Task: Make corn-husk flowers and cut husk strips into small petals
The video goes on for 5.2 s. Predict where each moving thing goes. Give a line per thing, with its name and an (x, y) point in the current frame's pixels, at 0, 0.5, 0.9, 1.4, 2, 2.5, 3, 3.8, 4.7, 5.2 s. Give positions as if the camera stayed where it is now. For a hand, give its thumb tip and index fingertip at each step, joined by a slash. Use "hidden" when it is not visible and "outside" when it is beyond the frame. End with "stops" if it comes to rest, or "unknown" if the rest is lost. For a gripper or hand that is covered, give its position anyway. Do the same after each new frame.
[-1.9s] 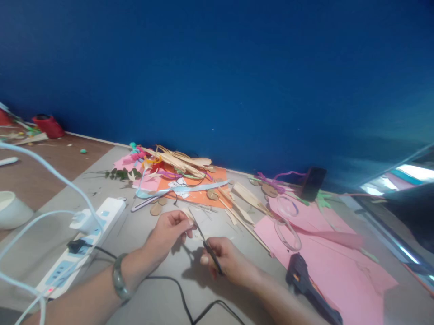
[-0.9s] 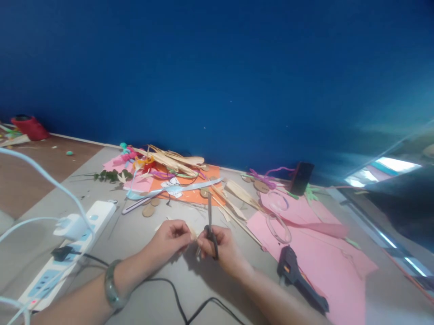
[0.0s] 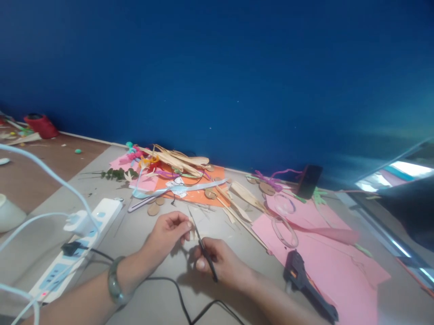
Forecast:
black-handled scissors: (201, 243) (199, 242) (199, 242) (199, 241) (200, 242) (211, 229) (221, 230) (215, 228) (201, 240) (203, 240)
small corn-husk flower: (192, 223) (190, 223) (189, 221) (188, 220) (188, 222) (194, 228) (202, 251) (198, 239) (194, 230) (193, 229)
left hand: (192, 221)/(190, 227) (192, 219)/(188, 229) (191, 217)/(186, 228) (190, 217)/(185, 228) (190, 217)/(186, 227) (195, 220)/(194, 229) (207, 244)/(211, 259) (201, 230)/(197, 239) (193, 223)/(191, 226) (193, 223)/(189, 227)
right hand: (193, 263)/(198, 262) (193, 260)/(201, 265) (192, 259)/(202, 266) (192, 257)/(203, 265) (193, 257)/(205, 266) (200, 239)/(209, 250) (206, 246)/(202, 243) (209, 246)/(205, 241) (195, 255)/(204, 266) (195, 257)/(208, 266)

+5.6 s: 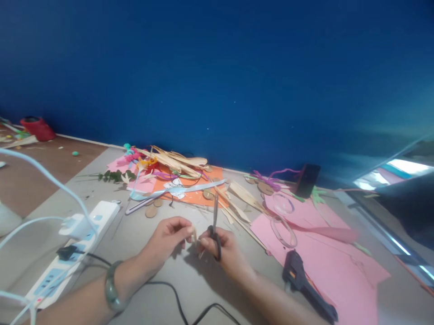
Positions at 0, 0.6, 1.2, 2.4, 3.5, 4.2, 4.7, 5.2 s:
black-handled scissors: (214, 228) (220, 229) (212, 233) (204, 240) (206, 240) (210, 241) (213, 230) (212, 229)
small corn-husk flower: (194, 236) (201, 240) (194, 234) (195, 238) (197, 237) (197, 238) stops
left hand: (194, 227)/(192, 230) (199, 235)/(201, 238) (192, 225)/(192, 229) (194, 229)/(191, 232) (193, 229)/(191, 234) (193, 231)/(192, 236) (198, 234)/(195, 242) (199, 236)/(202, 236)
right hand: (201, 238)/(202, 244) (201, 246)/(205, 243) (202, 256)/(206, 243) (203, 262)/(219, 260) (205, 262)/(221, 259) (210, 258)/(225, 259) (201, 247)/(208, 253) (201, 244)/(208, 257)

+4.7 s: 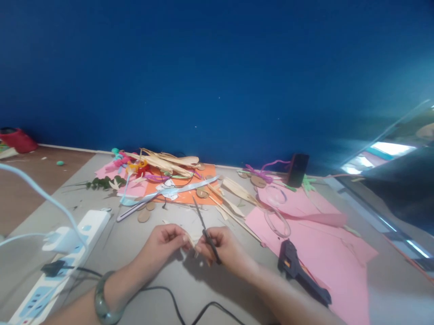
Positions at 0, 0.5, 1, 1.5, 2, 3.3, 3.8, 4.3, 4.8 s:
black-handled scissors: (205, 229) (204, 228) (199, 231) (195, 243) (195, 243) (212, 226) (202, 235) (197, 243) (196, 237)
small corn-husk flower: (193, 244) (192, 241) (188, 238) (185, 237) (185, 236) (191, 241) (191, 238) (186, 236) (185, 232)
left hand: (190, 235)/(188, 243) (191, 237)/(195, 236) (189, 233)/(186, 237) (184, 226)/(183, 233) (185, 226)/(183, 235) (191, 236)/(193, 235) (188, 232)/(185, 238) (182, 228)/(180, 234) (183, 229)/(184, 229)
right hand: (193, 247)/(202, 252) (193, 245)/(201, 256) (194, 247)/(195, 255) (188, 258)/(199, 265) (188, 259)/(204, 268) (194, 244)/(197, 242) (190, 261)/(195, 248) (188, 265)/(197, 263) (192, 259)/(206, 251)

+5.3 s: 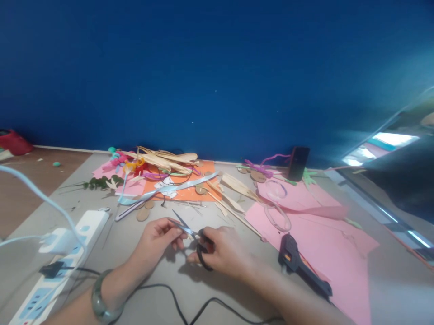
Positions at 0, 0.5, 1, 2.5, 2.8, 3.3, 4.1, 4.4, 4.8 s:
black-handled scissors: (194, 235) (195, 235) (198, 237) (206, 221) (210, 220) (207, 217) (208, 218) (214, 219) (214, 223)
small corn-husk flower: (185, 233) (186, 234) (186, 234) (187, 232) (169, 226) (159, 226) stops
left hand: (182, 227)/(183, 231) (183, 227)/(183, 233) (182, 228)/(182, 235) (182, 225)/(182, 236) (169, 221)/(165, 231) (156, 218)/(152, 221) (187, 235)/(185, 237) (194, 241)/(189, 244) (200, 247)/(194, 244)
right hand: (190, 255)/(207, 249) (192, 253)/(207, 251) (193, 254)/(209, 251) (195, 237)/(199, 245) (205, 232)/(205, 236) (210, 227)/(210, 230) (209, 231)/(208, 228) (198, 238)/(206, 229) (194, 241)/(206, 234)

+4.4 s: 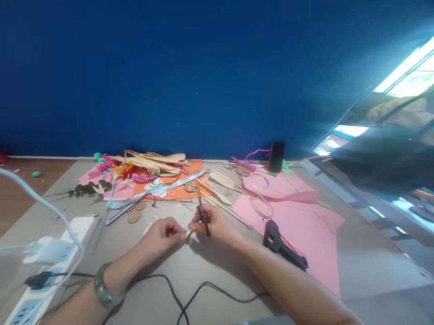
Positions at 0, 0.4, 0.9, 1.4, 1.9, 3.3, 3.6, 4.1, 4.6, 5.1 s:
black-handled scissors: (201, 211) (201, 214) (192, 221) (186, 229) (184, 230) (196, 217) (195, 217) (205, 212) (201, 214) (190, 222)
small corn-husk flower: (191, 234) (188, 241) (174, 222) (173, 220) (173, 221) (182, 239) (182, 237) (187, 234) (185, 231) (174, 217)
left hand: (185, 234)/(181, 238) (190, 238)/(185, 237) (175, 214)/(173, 215) (174, 214)/(173, 218) (174, 213)/(172, 219) (186, 232)/(182, 234) (186, 233)/(183, 230) (191, 244)/(188, 232) (184, 222)/(181, 230) (175, 218)/(175, 223)
right hand: (188, 230)/(195, 221) (184, 232)/(195, 225) (183, 237)/(195, 234) (177, 246)/(192, 248) (176, 243)/(192, 249) (182, 235)/(190, 235) (181, 232)/(190, 235) (189, 220)/(194, 226) (185, 223)/(192, 230) (181, 241)/(189, 237)

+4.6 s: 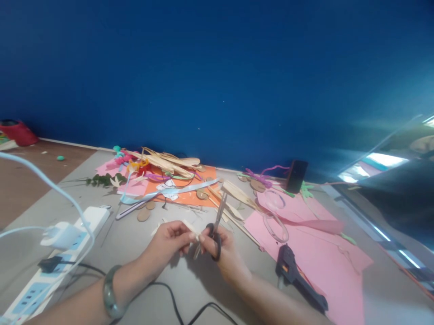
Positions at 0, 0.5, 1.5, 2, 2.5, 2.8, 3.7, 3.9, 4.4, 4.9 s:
black-handled scissors: (216, 227) (202, 233) (196, 241) stops
small corn-husk flower: (197, 242) (187, 225) (183, 224) (183, 223) (183, 223) (183, 223) (183, 223) (184, 224) (191, 237) (192, 235)
left hand: (197, 232)/(191, 240) (188, 226)/(186, 231) (184, 220)/(182, 229) (184, 220)/(182, 227) (184, 220)/(182, 229) (184, 220)/(183, 227) (184, 219)/(182, 227) (186, 220)/(185, 229) (193, 229)/(192, 237) (194, 232)/(191, 242)
right hand: (198, 234)/(203, 242) (192, 252)/(199, 249) (187, 258)/(198, 262) (188, 258)/(200, 264) (190, 260)/(199, 264) (190, 260)/(201, 264) (188, 257)/(204, 266) (189, 253)/(205, 262) (194, 259)/(194, 260) (194, 255)/(197, 263)

